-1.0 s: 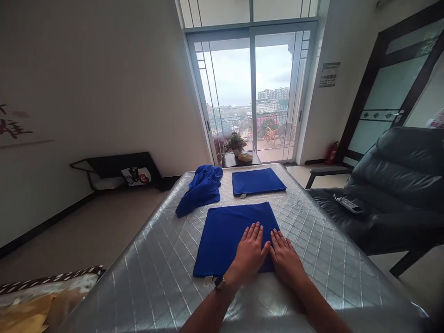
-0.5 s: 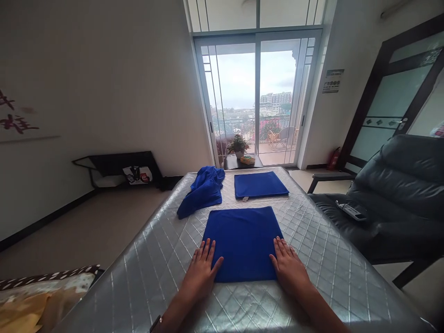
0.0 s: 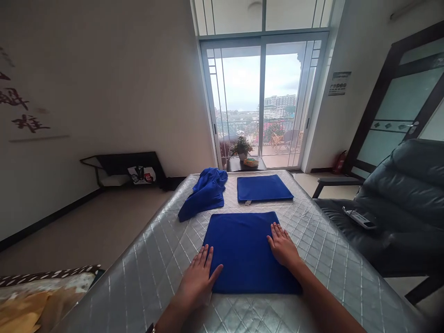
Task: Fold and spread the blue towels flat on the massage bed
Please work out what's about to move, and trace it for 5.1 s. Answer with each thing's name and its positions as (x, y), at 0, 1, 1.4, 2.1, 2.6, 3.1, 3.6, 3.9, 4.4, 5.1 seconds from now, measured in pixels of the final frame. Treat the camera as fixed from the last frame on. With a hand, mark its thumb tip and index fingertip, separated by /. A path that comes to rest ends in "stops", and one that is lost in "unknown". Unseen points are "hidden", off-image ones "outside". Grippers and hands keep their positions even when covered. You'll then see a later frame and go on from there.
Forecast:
left hand: (223, 263)/(213, 246) (224, 241)/(213, 228) (253, 221)/(244, 213) (224, 220)/(214, 214) (240, 215)/(231, 209) (244, 217)/(236, 211) (230, 217)/(221, 211) (264, 214)/(255, 208) (231, 218)/(224, 211) (272, 224)/(265, 216)
right hand: (268, 235)/(271, 223) (268, 224)/(270, 215) (266, 222)/(268, 212) (267, 221)/(269, 212) (266, 220)/(269, 211) (266, 220)/(269, 211) (263, 219)/(266, 211) (264, 221)/(265, 211) (263, 219)/(265, 211) (266, 227)/(268, 216)

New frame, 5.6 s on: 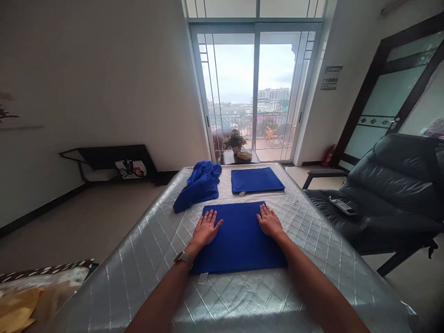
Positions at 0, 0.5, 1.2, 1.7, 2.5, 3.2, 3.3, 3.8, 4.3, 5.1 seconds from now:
left hand: (222, 222)/(216, 212) (222, 222)/(215, 213) (259, 209)/(253, 202) (222, 210)/(214, 205) (249, 210)/(242, 202) (215, 229)/(206, 219) (214, 229)/(206, 219) (270, 244)/(268, 228) (212, 262)/(209, 242) (259, 261)/(258, 240)
right hand: (257, 215)/(261, 207) (255, 209)/(259, 202) (258, 211)/(260, 202) (256, 210)/(260, 202) (255, 215)/(259, 206) (258, 220)/(261, 209) (260, 228)/(262, 216) (264, 240)/(264, 226) (263, 238)/(264, 225) (263, 255)/(267, 240)

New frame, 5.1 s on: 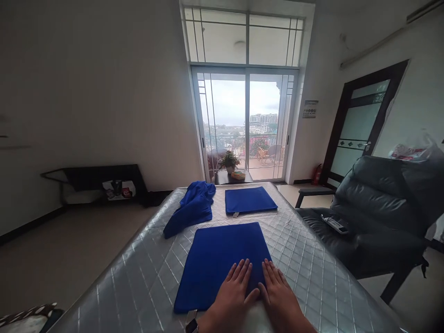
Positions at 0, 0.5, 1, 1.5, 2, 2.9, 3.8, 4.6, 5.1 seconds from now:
left hand: (255, 289)/(253, 264) (202, 298)/(197, 275) (202, 298)/(197, 275) (261, 268)/(258, 250) (209, 289)/(205, 266) (262, 277)/(261, 256) (204, 296)/(197, 272) (259, 261)/(254, 245) (211, 266)/(205, 251)
right hand: (258, 282)/(262, 264) (258, 283)/(262, 264) (252, 263)/(256, 248) (257, 266)/(256, 250) (254, 264)/(256, 249) (256, 283)/(260, 265) (255, 275)/(258, 258) (254, 256)/(255, 243) (254, 255)/(256, 242)

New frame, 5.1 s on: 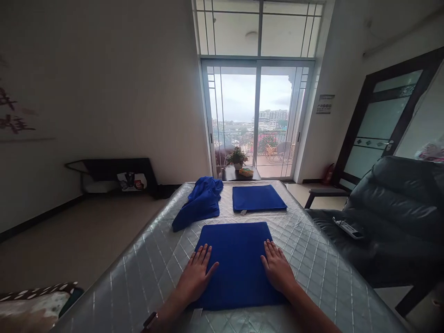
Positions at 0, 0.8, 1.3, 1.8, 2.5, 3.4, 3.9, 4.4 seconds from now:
left hand: (218, 264)/(212, 248) (212, 268)/(203, 251) (266, 247)/(260, 235) (215, 250)/(206, 237) (215, 250)/(205, 238) (230, 232)/(223, 225) (220, 233)/(211, 225) (251, 229)/(243, 221)
right hand: (262, 256)/(264, 242) (257, 242)/(261, 231) (261, 246)/(261, 233) (259, 243)/(261, 232) (258, 233)/(261, 224) stops

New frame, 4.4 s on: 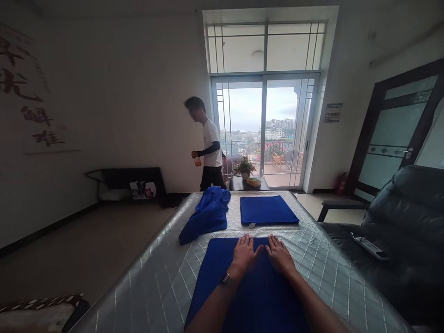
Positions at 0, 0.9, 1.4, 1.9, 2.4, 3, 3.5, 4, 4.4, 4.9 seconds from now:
left hand: (261, 245)/(252, 236) (226, 247)/(217, 238) (242, 244)/(232, 235) (255, 254)/(249, 244) (221, 258)/(212, 247) (259, 292)/(255, 267) (218, 322)/(218, 291) unknown
right hand: (267, 247)/(269, 237) (267, 249)/(268, 237) (267, 251)/(270, 239) (267, 251)/(270, 240) (269, 254)/(269, 241) (271, 279)/(274, 262) (272, 279)/(274, 261) outside (304, 328)/outside (302, 309)/(289, 306)

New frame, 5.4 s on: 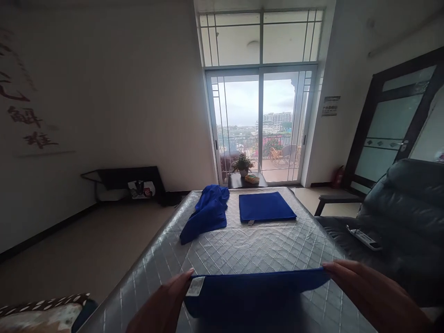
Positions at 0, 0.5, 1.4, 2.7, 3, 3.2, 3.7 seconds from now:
flat blue towel with white tag: (251, 298) (265, 203) stops
right hand: (336, 287)/(319, 268) (293, 180)/(292, 182) (291, 215)/(288, 215) unknown

